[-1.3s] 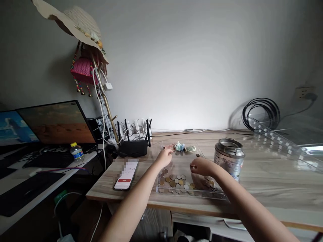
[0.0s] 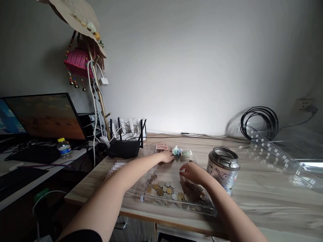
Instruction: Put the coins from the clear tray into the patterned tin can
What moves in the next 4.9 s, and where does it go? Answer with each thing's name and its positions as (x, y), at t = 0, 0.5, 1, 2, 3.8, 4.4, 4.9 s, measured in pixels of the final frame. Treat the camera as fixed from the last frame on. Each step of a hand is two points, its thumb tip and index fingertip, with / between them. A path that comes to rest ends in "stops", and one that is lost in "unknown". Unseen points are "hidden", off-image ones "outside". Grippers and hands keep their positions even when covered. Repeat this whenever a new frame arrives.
handful of coins: (161, 191) (167, 191) (163, 184) (156, 172) (159, 174) (160, 175) (162, 175)
left hand: (177, 156)/(176, 153) (164, 195)/(172, 190) (160, 167)/(163, 166) (153, 168)/(157, 163) (157, 168)/(157, 167) (157, 169)/(158, 167) (161, 170)/(162, 166)
right hand: (182, 173)/(180, 171) (176, 177)/(172, 171) (164, 201)/(159, 193) (170, 186)/(170, 175) (194, 201)/(189, 195) (196, 208)/(191, 202) (161, 175)/(163, 177)

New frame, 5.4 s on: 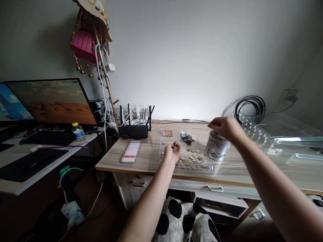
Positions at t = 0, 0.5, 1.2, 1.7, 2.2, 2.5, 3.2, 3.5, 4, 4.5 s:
handful of coins: (175, 148) (177, 147) (181, 152) (179, 149) (178, 147) (180, 149) stops
small metal coin: (208, 126) (220, 128) hidden hidden hidden hidden hidden hidden hidden hidden
small metal coin: hidden hidden (183, 141) (220, 126) (219, 129) hidden hidden hidden hidden hidden
small metal coin: hidden hidden hidden hidden hidden (187, 141) (223, 128) (219, 129) hidden hidden
left hand: (174, 145)/(174, 142) (177, 141)/(180, 144) (184, 140)/(187, 145) (179, 145)/(184, 143) (178, 141)/(183, 142) (180, 141)/(184, 142) (179, 144)/(183, 144) (181, 145)/(185, 144) (180, 140)/(187, 142) (180, 141)/(186, 144)
right hand: (206, 126)/(207, 127) (221, 130)/(222, 130) (186, 142)/(184, 142) (220, 127)/(219, 126) (222, 131)/(220, 130) (188, 139)/(189, 142) (222, 129)/(223, 129) (221, 130)/(219, 130) (191, 137)/(189, 138) (186, 142)/(184, 142)

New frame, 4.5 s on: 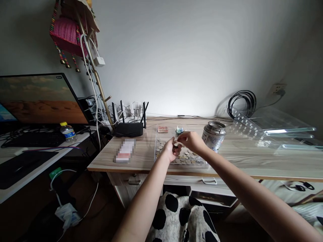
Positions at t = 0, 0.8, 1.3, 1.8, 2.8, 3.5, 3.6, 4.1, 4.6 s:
small metal coin: (176, 139) (216, 124) hidden hidden hidden hidden hidden hidden hidden
left hand: (176, 138)/(181, 141) (177, 139)/(178, 140) (178, 140)/(179, 140) (172, 139)/(176, 138) (167, 139)/(173, 137) (174, 142)/(173, 137) (174, 141)/(174, 137) (177, 141)/(178, 137) (173, 139)/(173, 137)
right hand: (181, 139)/(179, 139) (218, 126)/(216, 125) (217, 120)/(216, 119) (197, 126)/(195, 125) (174, 150)/(170, 151) (217, 126)/(217, 125) (215, 125)/(216, 124) (179, 141)/(177, 141) (217, 125)/(216, 125)

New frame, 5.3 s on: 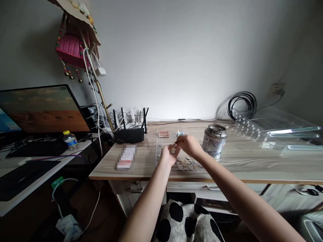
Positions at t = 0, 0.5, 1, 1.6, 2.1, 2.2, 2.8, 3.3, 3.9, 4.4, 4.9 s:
handful of coins: hidden hidden hidden (186, 162) (186, 162) (186, 162) (186, 162) hidden hidden hidden (173, 151)
left hand: (172, 144)/(174, 143) (173, 146)/(171, 142) (167, 143)/(173, 143) (171, 144)/(174, 142) (164, 142)/(174, 142) (164, 142)/(174, 142) (171, 142)/(176, 141) (182, 168)/(181, 158) (181, 169)/(180, 163) (179, 170)/(179, 164) (177, 149)/(178, 146)
right hand: (180, 142)/(178, 142) (217, 129)/(216, 128) (172, 153)/(172, 157) (218, 127)/(217, 127) (173, 150)/(171, 152) (172, 152)/(171, 157) (218, 128)/(213, 127) (190, 166)/(184, 157) (192, 171)/(186, 161) (193, 170)/(186, 163) (188, 163)/(187, 161)

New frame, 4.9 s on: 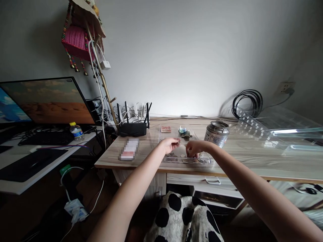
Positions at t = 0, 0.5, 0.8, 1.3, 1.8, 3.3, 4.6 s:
handful of coins: (175, 145) (178, 144) (176, 142) (178, 142) (179, 144) (180, 143) (183, 142)
small metal coin: hidden (176, 139) (206, 119) (215, 119) hidden hidden hidden
right hand: (189, 156)/(188, 155) (175, 141)/(175, 140) (206, 119)/(205, 118) (213, 122)/(212, 119) (187, 132)/(184, 133) (186, 138)/(185, 140) (221, 124)/(219, 124)

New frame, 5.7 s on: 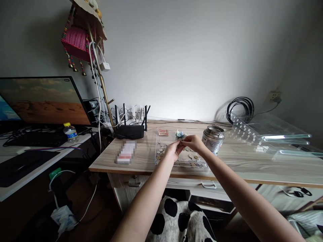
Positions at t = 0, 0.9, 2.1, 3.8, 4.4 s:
left hand: (179, 141)/(180, 140) (181, 143)/(182, 142) (180, 142)/(182, 139) (175, 139)/(183, 140) (175, 151)/(170, 144)
right hand: (182, 142)/(183, 144) (210, 124)/(210, 123) (181, 145)/(178, 143) (216, 128)/(215, 128) (182, 164)/(181, 157)

